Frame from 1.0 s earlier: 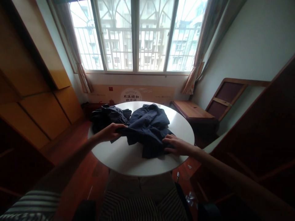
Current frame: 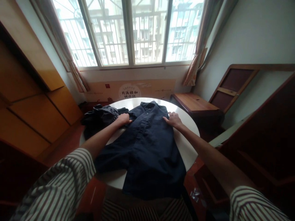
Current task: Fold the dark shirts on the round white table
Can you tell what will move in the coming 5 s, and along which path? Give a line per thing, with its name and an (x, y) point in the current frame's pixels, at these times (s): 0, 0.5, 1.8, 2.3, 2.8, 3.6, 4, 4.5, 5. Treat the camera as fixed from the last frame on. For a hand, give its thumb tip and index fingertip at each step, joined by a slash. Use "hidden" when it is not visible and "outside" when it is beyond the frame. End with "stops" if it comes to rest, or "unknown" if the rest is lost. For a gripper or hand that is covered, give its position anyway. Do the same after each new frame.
navy short-sleeved button-up shirt: (147, 141) (145, 142) (141, 138) (142, 142) (145, 143) (147, 144) (146, 143) (148, 142) (148, 139)
left hand: (131, 122)/(128, 119) (129, 101)/(129, 101) (94, 166)/(104, 159) (103, 181)/(109, 177) (149, 119)/(149, 115) (150, 120)/(149, 117) (150, 120)/(149, 116) (150, 120)/(150, 116) (144, 113)/(140, 110)
right hand: (163, 118)/(168, 114) (163, 120)/(165, 116) (159, 197)/(149, 182) (186, 152)/(180, 150) (160, 108)/(162, 108) (147, 115)/(150, 111) (151, 103)/(154, 104) (158, 112)/(160, 108) (149, 114)/(151, 110)

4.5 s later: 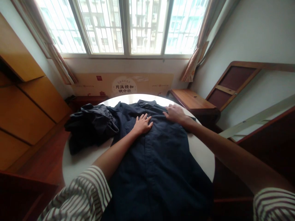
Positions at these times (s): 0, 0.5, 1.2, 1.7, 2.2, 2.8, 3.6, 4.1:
navy short-sleeved button-up shirt: (150, 149) (149, 144) (153, 138) (154, 141) (157, 147) (151, 140) (155, 139) (154, 139)
left hand: (153, 123)/(151, 117) (145, 114)/(139, 110) (140, 138)/(142, 133) (105, 183)/(113, 175) (121, 173)/(123, 168) (117, 108)/(109, 105) (140, 108)/(139, 105) (144, 108)/(140, 104)
right hand: (163, 113)/(164, 108) (151, 115)/(152, 110) (167, 146)/(161, 140) (216, 180)/(193, 172) (198, 171)/(188, 173) (115, 187)/(108, 165) (116, 198)/(106, 173) (118, 197)/(115, 176)

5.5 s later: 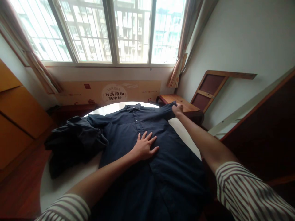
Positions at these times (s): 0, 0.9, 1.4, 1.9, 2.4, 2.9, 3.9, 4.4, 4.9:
navy short-sleeved button-up shirt: (145, 150) (143, 147) (143, 146) (141, 144) (140, 145) (139, 147) (143, 147) stops
left hand: (159, 148)/(157, 137) (160, 148)/(157, 136) (155, 144)/(156, 137) (102, 114)/(89, 115) (123, 121)/(124, 116) (115, 115)/(111, 114) (122, 200)/(125, 186) outside/(103, 216) outside/(92, 217)
right hand: (168, 104)/(168, 107) (155, 107)/(157, 105) (144, 114)/(145, 110) (140, 131)/(141, 125) (140, 131)/(140, 125) (140, 131)/(140, 125) (139, 133)/(139, 127) (178, 153)/(177, 150) (201, 178)/(198, 163)

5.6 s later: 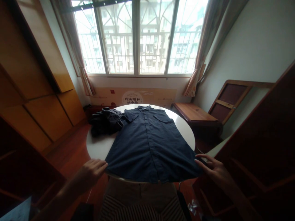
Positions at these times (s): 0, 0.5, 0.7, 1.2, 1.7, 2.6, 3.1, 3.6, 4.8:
left hand: (105, 168)/(107, 168) (137, 135)/(139, 131) (139, 135)/(139, 129) (139, 136)/(139, 130) (133, 132)/(133, 134) (133, 133)/(131, 136) (133, 133)/(131, 137) (134, 133)/(132, 137) (133, 136)/(132, 140)
right hand: (195, 159)/(195, 157) (132, 163)/(133, 152) (122, 184)/(124, 156) (156, 130)/(156, 126) (163, 130)/(166, 126) stops

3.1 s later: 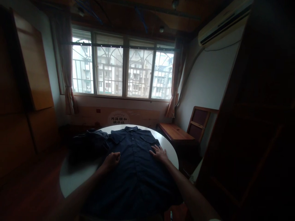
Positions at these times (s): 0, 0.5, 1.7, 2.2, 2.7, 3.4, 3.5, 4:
left hand: (119, 157)/(117, 161) (120, 157)/(117, 161) (119, 160)/(117, 166) (119, 162)/(119, 167) (119, 162)/(119, 167) (118, 163)/(118, 168) stops

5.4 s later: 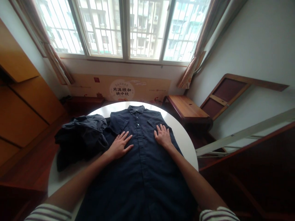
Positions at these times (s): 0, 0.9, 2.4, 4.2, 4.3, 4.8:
navy short-sleeved button-up shirt: (140, 149) (140, 152) (137, 156) (136, 149) stops
left hand: (132, 146)/(132, 136) (132, 146)/(132, 136) (160, 184)/(162, 184) (157, 186)/(159, 186) stops
right hand: (155, 131)/(157, 126) (187, 174)/(192, 165) (165, 120)/(167, 120) unknown

